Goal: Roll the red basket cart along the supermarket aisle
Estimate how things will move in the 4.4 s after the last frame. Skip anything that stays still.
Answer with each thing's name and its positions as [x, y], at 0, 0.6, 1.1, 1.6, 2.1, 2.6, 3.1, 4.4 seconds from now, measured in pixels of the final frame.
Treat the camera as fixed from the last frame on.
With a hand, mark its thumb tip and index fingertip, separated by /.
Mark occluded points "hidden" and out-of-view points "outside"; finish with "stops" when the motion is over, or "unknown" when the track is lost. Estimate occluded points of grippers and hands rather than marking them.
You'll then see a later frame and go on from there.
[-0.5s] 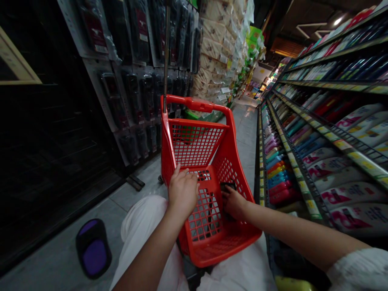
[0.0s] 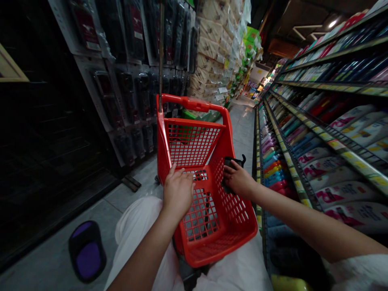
dark gray cleaning cloth: [230, 170] [228, 163] [230, 200] [227, 206] [232, 195] [236, 192] [232, 188] [223, 193]
left hand: [194, 181]/[195, 176] [194, 182]/[196, 177] [194, 182]/[196, 179] [194, 183]/[195, 180] [193, 183]/[194, 184] [194, 184]/[196, 184] [194, 182]/[195, 183] [191, 181]/[193, 181]
right hand: [229, 188]/[227, 187] [230, 175]/[225, 175] [230, 213]/[228, 212] [231, 226]/[229, 223] [232, 206]/[229, 205] [237, 207]/[233, 206] [230, 200]/[228, 201] [228, 204]/[226, 207]

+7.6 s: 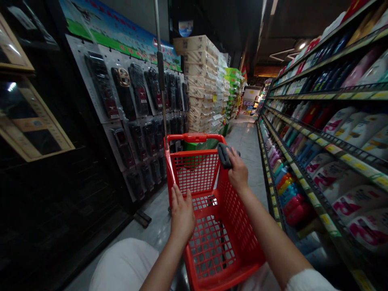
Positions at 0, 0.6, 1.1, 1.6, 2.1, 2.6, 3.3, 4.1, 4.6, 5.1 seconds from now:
red basket cart: [211, 210] [208, 208] [208, 202] [209, 198] [203, 201] [201, 194] [200, 188] [195, 189] [189, 181] [199, 182]
dark gray cleaning cloth: [226, 155] [236, 189] [221, 218] [197, 261] [181, 266] [176, 251] [225, 220] [222, 177] [213, 182] [221, 181]
left hand: [187, 210]/[188, 191] [184, 208]/[189, 191] [186, 204]/[182, 186] [184, 202]/[183, 185] [177, 200]/[179, 184] [177, 191]/[179, 176] [194, 207]/[195, 198] [192, 230]/[187, 238] [175, 206]/[168, 215] [208, 207]/[209, 193]
right hand: [231, 168]/[225, 150] [237, 198]/[228, 194] unknown

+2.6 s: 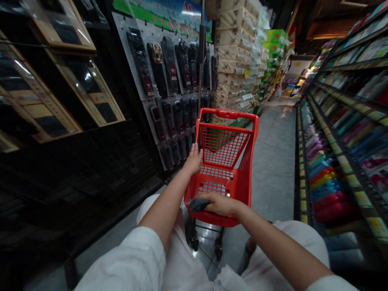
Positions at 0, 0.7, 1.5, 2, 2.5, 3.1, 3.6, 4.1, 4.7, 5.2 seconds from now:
red basket cart: [222, 168] [221, 162] [217, 162] [211, 155] [220, 157] [219, 162] [214, 164] [213, 161] [218, 160] [214, 164]
dark gray cleaning cloth: [198, 205] [243, 191] [244, 155] [234, 159] [243, 158] [256, 157] [296, 130] [281, 133] [285, 142] [273, 157]
left hand: [200, 162]/[202, 150] [215, 177]/[216, 170] [212, 194]/[207, 200] [198, 174]/[192, 180] [227, 179]/[229, 168] [215, 189]/[223, 175] [235, 180]/[238, 166] [236, 169]/[239, 161] [246, 170]/[248, 162] [242, 175]/[244, 166]
right hand: [202, 211]/[190, 209] [247, 197]/[230, 198] [244, 165]/[237, 161] [236, 167]/[228, 162] [243, 169]/[234, 160] [258, 168]/[247, 156] [292, 138]/[296, 123] [278, 140]/[281, 128] [277, 147]/[286, 137] [266, 157]/[267, 152]

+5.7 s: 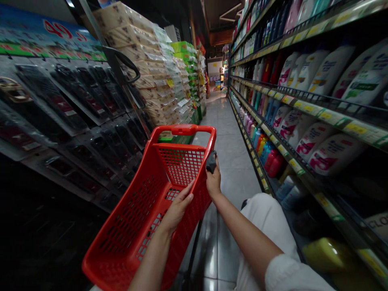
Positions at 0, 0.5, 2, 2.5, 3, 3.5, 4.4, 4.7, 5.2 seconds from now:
red basket cart: [159, 206] [162, 199] [167, 197] [168, 193] [168, 192] [167, 193] [169, 188] [168, 188] [167, 191]
dark gray cleaning cloth: [211, 162] [207, 164] [216, 160] [213, 163] [209, 154] [209, 170] [208, 183] [204, 193] [203, 196]
left hand: [196, 194]/[197, 181] [197, 190]/[197, 178] [191, 195]/[191, 183] [189, 197]/[191, 184] [190, 196]/[190, 185] [189, 197]/[189, 185] [190, 189]/[188, 175] [186, 189]/[184, 175] [183, 189]/[180, 175]
right hand: [207, 170]/[212, 157] [207, 176]/[207, 156] [216, 171]/[220, 152] [210, 170]/[214, 157] [208, 163]/[210, 148] [208, 180]/[213, 164] [207, 194]/[211, 178] [205, 202]/[208, 187] [201, 201]/[205, 189]

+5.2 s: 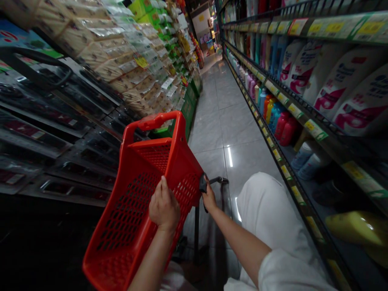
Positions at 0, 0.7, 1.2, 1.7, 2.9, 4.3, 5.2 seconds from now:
red basket cart: [150, 199] [152, 203] [147, 204] [142, 205] [140, 210] [142, 202] [142, 199]
dark gray cleaning cloth: [203, 184] [195, 179] [189, 174] [185, 166] [176, 184] [177, 199] [184, 182]
left hand: [169, 191]/[163, 177] [170, 194]/[165, 177] [172, 193]/[167, 179] [173, 193]/[167, 179] [159, 218]/[156, 192] [160, 206]/[163, 189] [161, 206]/[162, 189]
right hand: [202, 190]/[204, 177] [197, 190]/[194, 170] [193, 186]/[186, 164] [192, 177]/[183, 157] [182, 187]/[159, 183] [181, 205]/[163, 200] [193, 192]/[178, 177]

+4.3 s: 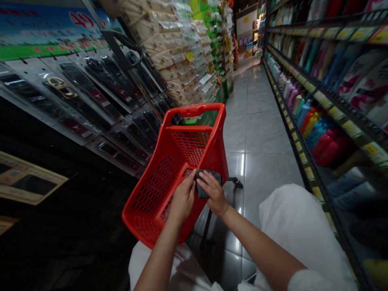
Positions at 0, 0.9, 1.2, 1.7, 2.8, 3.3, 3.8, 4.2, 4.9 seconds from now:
red basket cart: [179, 175] [181, 173] [181, 173] [182, 172] [187, 168] [188, 167] [188, 164] [190, 163] [192, 162]
dark gray cleaning cloth: [207, 183] [213, 170] [218, 171] [219, 166] [222, 182] [218, 185] [226, 172] [220, 161] [225, 170]
left hand: [194, 183]/[198, 170] [196, 183]/[197, 170] [200, 187]/[197, 171] [202, 184]/[195, 170] [205, 179]/[197, 165] [205, 178]/[197, 164] [207, 174]/[198, 160] [210, 172]/[201, 159] [206, 174]/[203, 159]
right hand: [209, 189]/[196, 180] [220, 182]/[210, 163] [222, 183]/[213, 166] [221, 178]/[222, 160] [220, 185]/[223, 176] [218, 188]/[220, 179] [222, 179]/[226, 169] [220, 172]/[221, 157] [220, 175]/[224, 164]

